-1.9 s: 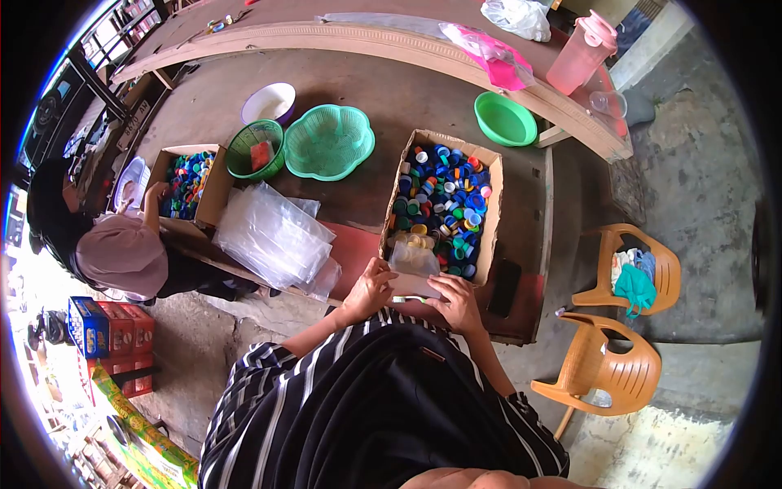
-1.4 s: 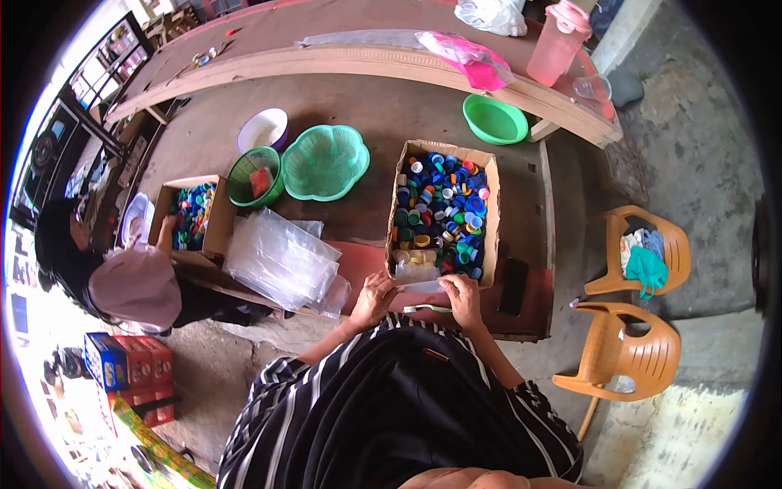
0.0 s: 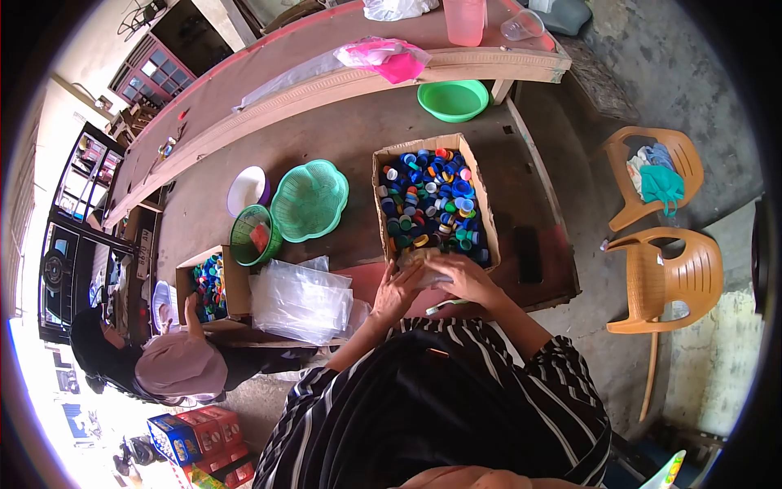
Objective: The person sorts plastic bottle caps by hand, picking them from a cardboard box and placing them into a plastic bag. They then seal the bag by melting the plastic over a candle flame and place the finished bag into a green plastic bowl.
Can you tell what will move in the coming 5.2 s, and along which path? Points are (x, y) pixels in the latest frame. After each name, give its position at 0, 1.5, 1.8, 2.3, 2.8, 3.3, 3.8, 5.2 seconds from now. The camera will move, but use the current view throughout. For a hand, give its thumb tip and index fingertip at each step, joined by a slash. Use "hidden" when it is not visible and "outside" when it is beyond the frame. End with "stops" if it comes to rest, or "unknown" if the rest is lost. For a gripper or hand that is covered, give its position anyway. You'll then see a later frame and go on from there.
clear plastic bag of yellow caps: (419, 265) (417, 235) (419, 238) (419, 236) (414, 266) (420, 286) (420, 283) (417, 274)
left hand: (422, 291)/(422, 267) (415, 246)/(415, 234) (412, 241)/(417, 236) (410, 249)/(416, 248) (406, 272)/(391, 252) (410, 323)/(405, 314) (412, 321)/(411, 300) (406, 289)/(407, 281)
right hand: (437, 286)/(427, 256) (432, 232)/(437, 191) (438, 242)/(440, 228) (445, 258)/(444, 245) (450, 272)/(458, 235) (454, 316)/(451, 308) (455, 312)/(448, 307) (447, 282)/(448, 272)

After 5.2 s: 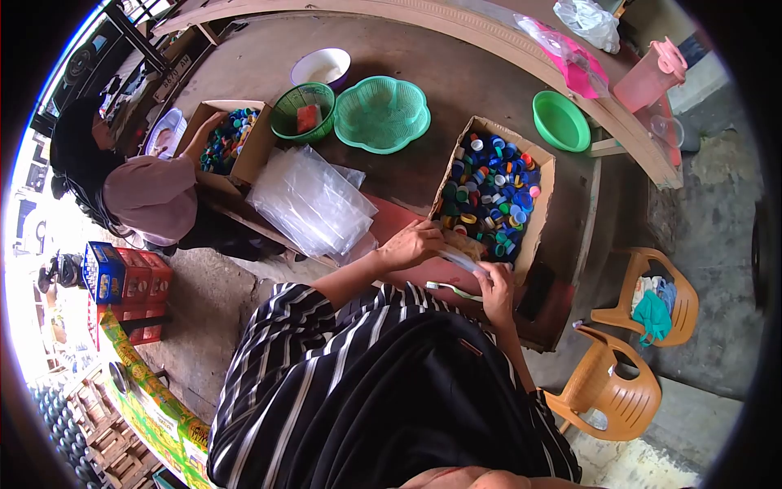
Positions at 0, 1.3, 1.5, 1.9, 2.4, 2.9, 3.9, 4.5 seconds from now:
clear plastic bag of yellow caps: (461, 251) (461, 250) (464, 246) (465, 246) (465, 245) (468, 243) (470, 250) (476, 241)
left hand: (437, 255)/(441, 249) (457, 246)/(455, 237) (456, 241)/(454, 235) (459, 238)/(456, 232) (463, 232)/(458, 227) (460, 254)/(468, 236) (472, 219)/(466, 214) (460, 246)/(448, 225)
right hand: (477, 273)/(482, 266) (471, 245)/(476, 246) (473, 244)/(478, 242) (472, 241)/(477, 240) (474, 238)/(477, 241) (477, 231)/(478, 240) (492, 234)/(506, 209) (488, 260)/(491, 247)

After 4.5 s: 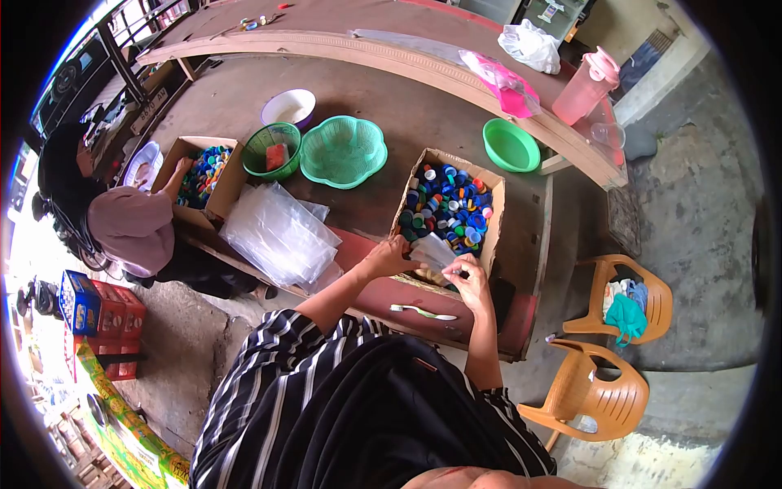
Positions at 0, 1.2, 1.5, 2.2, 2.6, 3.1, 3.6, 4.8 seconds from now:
clear plastic bag of yellow caps: (431, 259) (424, 249) (407, 234) (351, 214) (338, 234) (334, 237) (337, 243) (354, 239)
left hand: (418, 267)/(406, 248) (420, 240)/(425, 232) (403, 226)/(408, 225) (331, 218)/(328, 221) (318, 240)/(317, 233) (308, 252)/(311, 245) (320, 246)/(315, 239) (343, 236)/(358, 229)
right hand: (445, 276)/(446, 264) (438, 263)/(440, 251) (428, 240)/(426, 234) (349, 241)/(357, 234) (346, 251)/(353, 250) (333, 272)/(343, 266) (339, 266)/(350, 265) (377, 231)/(366, 236)

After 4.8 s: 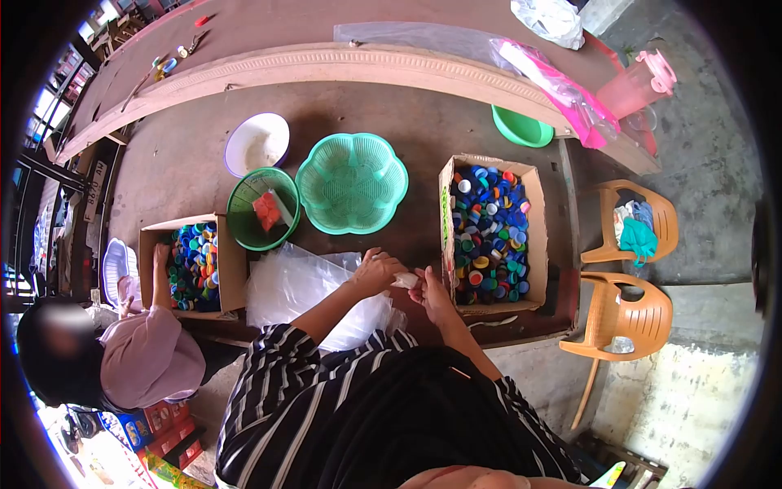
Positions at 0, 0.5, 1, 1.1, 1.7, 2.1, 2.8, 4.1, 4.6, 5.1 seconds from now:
clear plastic bag of yellow caps: (402, 280) (343, 165) stops
clear plastic bag: hidden hidden hidden hidden hidden (339, 292) (422, 295) (454, 298) (454, 278) (472, 283)
left hand: (392, 284)/(404, 271) (348, 166)/(343, 158) (343, 159)/(338, 151) (341, 158)/(337, 147) (338, 286)/(333, 267) (333, 293)/(330, 281) (409, 303)/(401, 279) (453, 306)/(466, 291) (452, 289)/(460, 262) (473, 288)/(485, 264)
right hand: (427, 268)/(413, 273) (446, 259)/(449, 243) (436, 271)/(440, 253) (435, 270)/(440, 252) (435, 275)/(437, 261) (435, 277)/(435, 266) (458, 313)/(456, 308) (494, 271)/(492, 265) (487, 237)/(488, 236) (519, 279)/(530, 270)

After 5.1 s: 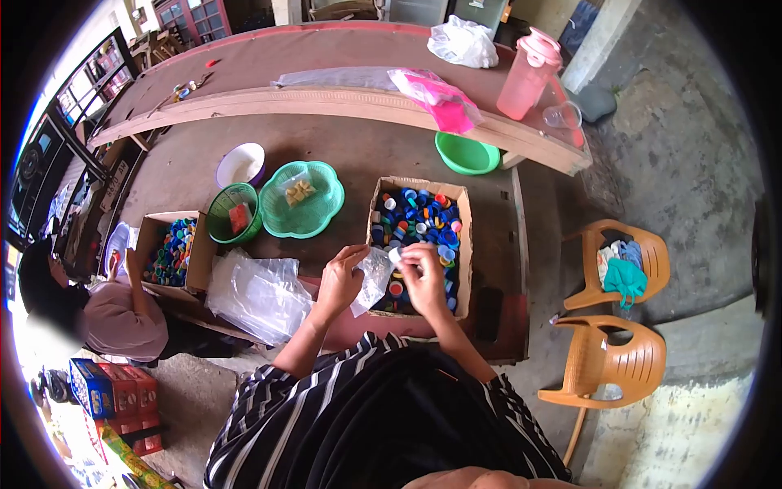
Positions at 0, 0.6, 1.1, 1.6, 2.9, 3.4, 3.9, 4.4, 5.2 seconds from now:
clear plastic bag: (373, 279) (355, 291) (338, 243) (355, 214) (438, 245) (424, 250) (396, 241) (337, 236) (374, 281)
left hand: (356, 270)/(368, 250) (337, 290)/(354, 280) (316, 244)/(333, 220) (328, 201)/(345, 176) (374, 284)/(378, 272) (385, 270)/(396, 266) (342, 248)/(343, 235) (321, 245)/(314, 241) (362, 291)/(362, 286)
right hand: (398, 264)/(406, 254) (367, 301)/(366, 283) (439, 259)/(440, 252) (414, 244)/(415, 232) (468, 237)/(467, 227) (475, 246)/(468, 231) (439, 251)/(435, 240) (396, 324)/(397, 309) (407, 330)/(407, 316)

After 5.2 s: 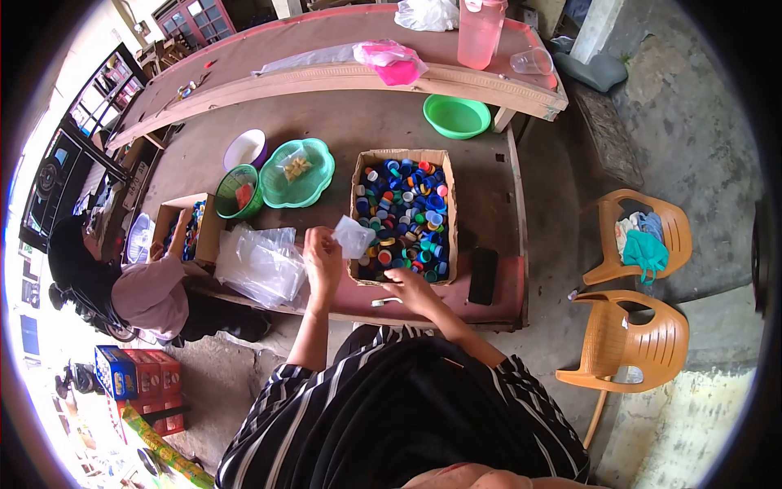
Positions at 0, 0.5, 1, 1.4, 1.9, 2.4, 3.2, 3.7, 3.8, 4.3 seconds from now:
clear plastic bag: (352, 237) (351, 253) (303, 218) (318, 209) (333, 208) (305, 199) (295, 184) (305, 215) (306, 215) (299, 210)
left hand: (331, 242)/(330, 236) (335, 253)/(347, 237) (289, 224)/(298, 203) (335, 229)/(345, 212) (349, 242)/(359, 229) (303, 213)/(310, 197) (288, 194)/(293, 172) (312, 233)/(321, 209) (313, 234)/(323, 209) (294, 219)/(299, 194)
right hand: (385, 285)/(387, 272) (357, 272)/(353, 259) (396, 241)/(399, 238) (389, 243)/(392, 237) (386, 244)/(386, 233) (397, 253)/(402, 250) (368, 235)/(371, 224) (388, 263)/(391, 255) (390, 266)/(393, 259) (377, 256)/(379, 252)

